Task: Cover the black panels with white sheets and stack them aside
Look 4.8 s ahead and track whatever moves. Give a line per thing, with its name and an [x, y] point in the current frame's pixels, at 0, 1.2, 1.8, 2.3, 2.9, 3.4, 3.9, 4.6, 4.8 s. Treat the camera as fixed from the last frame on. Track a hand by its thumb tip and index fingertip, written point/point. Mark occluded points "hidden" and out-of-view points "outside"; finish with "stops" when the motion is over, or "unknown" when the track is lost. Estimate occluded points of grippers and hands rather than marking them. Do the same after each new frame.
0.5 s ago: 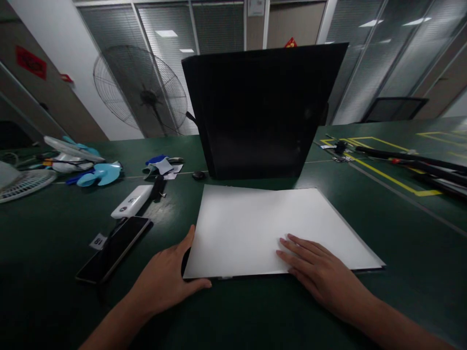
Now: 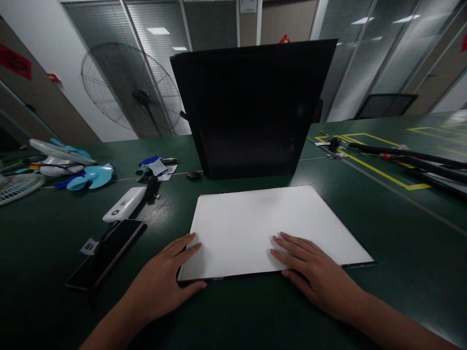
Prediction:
black display panel: [266, 231] [278, 232] [379, 264] [412, 235] [381, 244] [283, 250] [259, 220] stops
translucent white sheet: [265, 230] [278, 230] [383, 256] [433, 225] [416, 198] [384, 184] [369, 180] [273, 215] [268, 219]
left hand: [199, 282]/[200, 244] [220, 284]/[230, 267] [294, 245]/[295, 241] [357, 222]/[362, 217] [325, 231]/[331, 228] [204, 276]/[225, 260] [224, 271]/[231, 236] [200, 231]/[196, 209] [206, 239]/[206, 219]
right hand: [285, 275]/[268, 254] [382, 240]/[370, 211] unknown

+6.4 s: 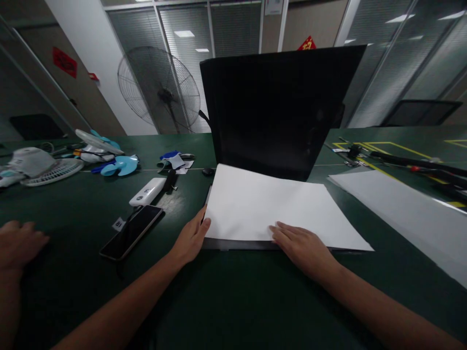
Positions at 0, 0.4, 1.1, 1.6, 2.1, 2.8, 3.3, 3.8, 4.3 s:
translucent white sheet: [405, 212] [405, 212] [405, 212] [349, 217] [303, 221] [272, 216] stops
glossy clear film: hidden hidden hidden hidden [406, 208] [406, 208] [406, 208] [406, 208] [419, 220]
left hand: [210, 218]/[213, 205] [211, 226]/[208, 206] [213, 223]/[215, 211] [213, 224]/[215, 212] [202, 214]/[208, 208] [212, 225]/[215, 212] [216, 229]/[216, 214] stops
right hand: [280, 242]/[270, 232] [279, 248]/[267, 241] [348, 205]/[356, 192] unknown

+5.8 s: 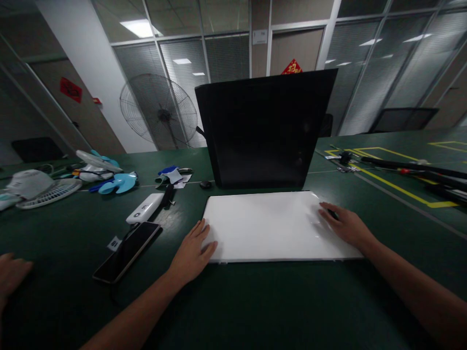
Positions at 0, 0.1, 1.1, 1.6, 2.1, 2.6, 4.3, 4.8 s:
glossy clear film: [273, 226] [273, 226] [272, 226] [272, 226] [269, 224] [271, 216] hidden hidden
left hand: [215, 242]/[211, 227] [214, 243]/[210, 226] [215, 243]/[212, 225] [216, 243]/[212, 227] [215, 241]/[211, 225] [223, 254]/[230, 239] [205, 240]/[207, 223] [211, 235]/[211, 227]
right hand: [321, 211]/[321, 206] [319, 212]/[318, 205] [292, 265]/[284, 259] [294, 264]/[279, 236] [294, 263]/[285, 262] [299, 258]/[288, 256] unknown

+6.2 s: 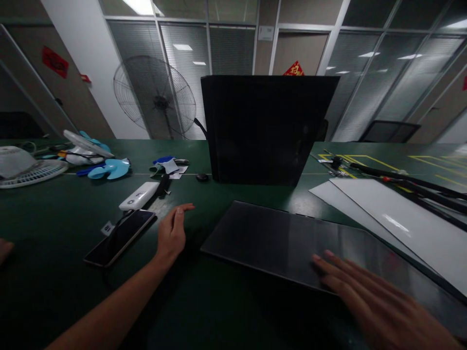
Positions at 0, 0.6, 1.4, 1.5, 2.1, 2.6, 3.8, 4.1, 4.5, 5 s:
black display panel: [314, 250] [264, 222] stops
translucent white sheet: hidden hidden [406, 212] [406, 212] [406, 212] [406, 212] [406, 212] [390, 216] [382, 205] [264, 217]
glossy clear film: [405, 217] [405, 217] [384, 220] [383, 219] [369, 203] [257, 213] [262, 221] [262, 221] [262, 221] hidden
left hand: [183, 209]/[194, 208] [222, 265]/[224, 227] [228, 262]/[231, 230] [228, 261]/[231, 229] [226, 250]/[225, 225] [214, 235]/[212, 236] [227, 253]/[226, 223] [226, 255]/[222, 220] [227, 254]/[221, 220] [217, 236]/[204, 206]
right hand: [332, 312]/[305, 281] [312, 203]/[317, 189] [349, 210]/[358, 213] [344, 208]/[356, 211] [353, 193]/[361, 181] [275, 240]/[260, 227] [321, 207]/[325, 197] [342, 208]/[352, 209] [352, 200]/[355, 197] [272, 246]/[259, 237]

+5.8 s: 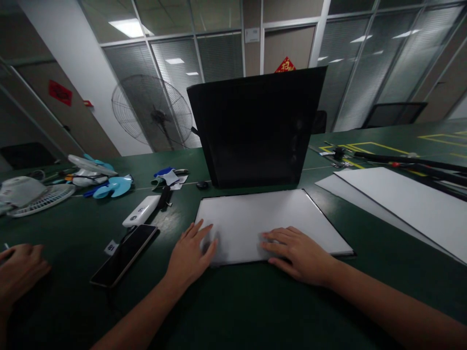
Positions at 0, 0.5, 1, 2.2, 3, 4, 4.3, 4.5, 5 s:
translucent white sheet: [350, 194] [350, 194] [350, 194] [350, 194] [350, 194] [350, 194] [398, 206] [386, 211] [344, 227]
opaque white sheet: [409, 201] [409, 201] [425, 218] [265, 225] stops
left hand: [214, 240]/[211, 226] [218, 245]/[214, 230] [217, 245]/[213, 230] [191, 224]/[190, 218] [226, 263]/[219, 232] [224, 265]/[216, 230] stops
right hand: [273, 254]/[261, 239] [375, 201]/[390, 203] [373, 196]/[378, 199] [277, 265]/[263, 252] [281, 262]/[267, 255] [319, 207]/[315, 194] [348, 203]/[363, 203] unknown

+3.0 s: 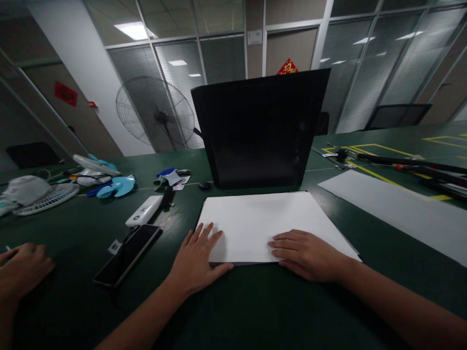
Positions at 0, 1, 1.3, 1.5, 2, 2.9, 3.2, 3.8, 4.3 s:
translucent white sheet: [400, 207] [400, 207] [404, 209] [391, 213] [349, 229] [273, 228] [266, 228] [266, 227] [263, 224]
left hand: [229, 264]/[222, 232] [227, 266]/[219, 231] [228, 266]/[219, 231] [227, 266]/[218, 231] [227, 267]/[219, 232] [210, 246]/[212, 232] [210, 247]/[215, 232] [222, 249]/[218, 230] [229, 263]/[215, 225]
right hand: [285, 264]/[270, 257] [323, 209]/[319, 196] [352, 205]/[367, 206] unknown

